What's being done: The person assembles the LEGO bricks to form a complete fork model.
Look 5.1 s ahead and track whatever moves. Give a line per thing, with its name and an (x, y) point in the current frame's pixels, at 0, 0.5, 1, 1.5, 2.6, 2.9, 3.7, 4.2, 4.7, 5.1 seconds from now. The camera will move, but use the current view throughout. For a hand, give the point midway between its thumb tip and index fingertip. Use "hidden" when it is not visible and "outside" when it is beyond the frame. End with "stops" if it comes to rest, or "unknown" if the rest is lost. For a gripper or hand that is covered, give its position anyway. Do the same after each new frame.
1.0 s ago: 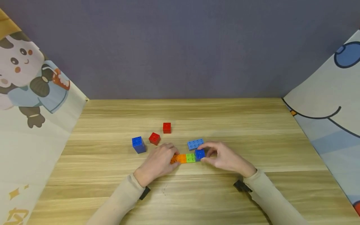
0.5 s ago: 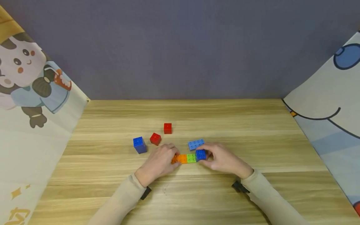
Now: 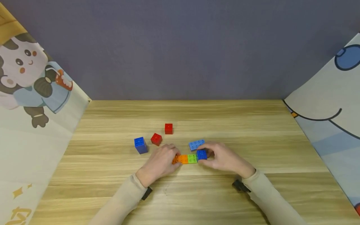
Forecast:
red square brick: (169, 129) (169, 129) (169, 129) (169, 129) (169, 129) (168, 129) (169, 127) (174, 135) (180, 141) (184, 146)
dark blue square brick: (202, 155) (200, 164) stops
left hand: (182, 161) (182, 161) (182, 162) (182, 162) (182, 163) (182, 163) (182, 162) (180, 168) stops
right hand: (199, 158) (198, 149) (190, 134) (180, 129) (170, 127) (169, 128) (169, 126) (174, 134) (182, 140) (186, 146)

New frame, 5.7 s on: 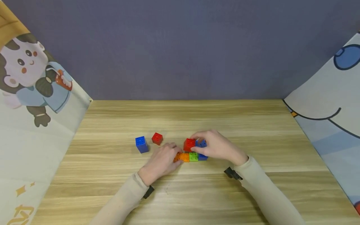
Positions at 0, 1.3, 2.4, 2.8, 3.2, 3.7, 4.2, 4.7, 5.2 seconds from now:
red square brick: (190, 145) (192, 153) stops
dark blue square brick: (202, 156) (202, 156) (202, 151) (204, 151) stops
lime green flat brick: (193, 157) (193, 157) (198, 152) stops
right hand: (192, 146) (192, 155) stops

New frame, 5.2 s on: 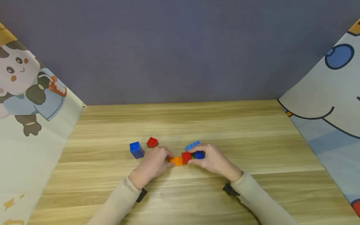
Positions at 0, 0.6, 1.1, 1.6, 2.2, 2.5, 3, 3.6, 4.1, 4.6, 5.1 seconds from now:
red square brick: (152, 143) (152, 143) (152, 143) (153, 143) (153, 143) (153, 142) (157, 140) (161, 146) (165, 154) (169, 158) (171, 160)
left hand: (175, 163) (175, 161) (161, 142) (155, 143) (154, 143) (154, 142) (158, 140) (163, 147) (168, 156) (173, 163) (174, 163)

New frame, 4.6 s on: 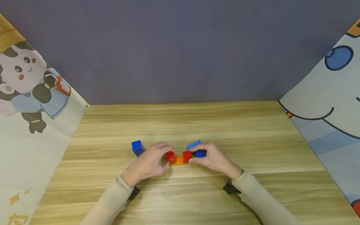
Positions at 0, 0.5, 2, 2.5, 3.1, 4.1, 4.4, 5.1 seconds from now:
red square brick: (170, 157) (173, 158) (178, 159) (179, 160) (179, 159) (179, 161) (178, 160) (179, 155)
left hand: (174, 161) (175, 162) (183, 161) (183, 160) (183, 161) (183, 162) (183, 162) (189, 156)

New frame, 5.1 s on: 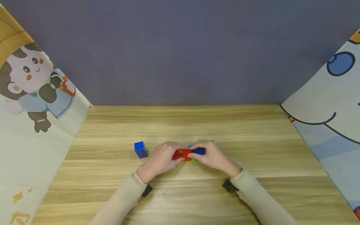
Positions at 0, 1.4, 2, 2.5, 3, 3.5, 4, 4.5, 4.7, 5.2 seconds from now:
red square brick: (187, 154) (184, 152) (184, 153) (184, 152) (181, 148) (183, 146) stops
red square brick: (177, 155) (174, 152) (173, 153) (173, 152) (173, 150) (172, 147) stops
dark blue square brick: (200, 151) (197, 152) (197, 153) (197, 153) (196, 154) (195, 145) stops
lime green flat brick: (193, 159) (191, 155) (191, 155) (191, 156) (190, 155) (190, 149) stops
light blue long brick: (191, 146) (197, 143) (198, 139) (195, 143) (193, 148) (188, 156) (187, 160) stops
left hand: (187, 156) (185, 154) (184, 154) (185, 154) (184, 151) (183, 147) stops
right hand: (190, 154) (204, 146) (206, 141) (203, 146) (200, 151) (195, 159) (193, 162) (193, 162) (193, 159) (200, 145)

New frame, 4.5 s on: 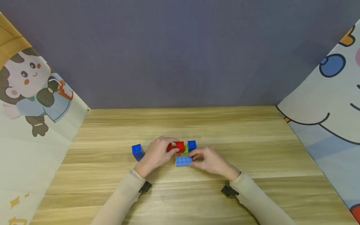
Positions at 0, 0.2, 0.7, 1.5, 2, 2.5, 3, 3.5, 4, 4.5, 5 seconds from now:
red square brick: (180, 146) (180, 146) (180, 145) (181, 146) (183, 148) (183, 150) (184, 153) (184, 154) stops
red square brick: (170, 148) (170, 147) (170, 147) (170, 147) (171, 149) (172, 151) (172, 154) stops
dark blue square brick: (192, 146) (192, 146) (192, 145) (193, 146) (195, 147) (196, 149) (197, 152) (197, 154) stops
lime green flat brick: (186, 149) (186, 149) (186, 149) (187, 149) (189, 150) (190, 152) (191, 156) stops
left hand: (180, 146) (181, 147) (181, 146) (181, 146) (183, 148) (184, 151) (185, 154) (185, 155) stops
right hand: (190, 163) (191, 161) (197, 147) (196, 146) (198, 148) (200, 151) (201, 154) (201, 156) stops

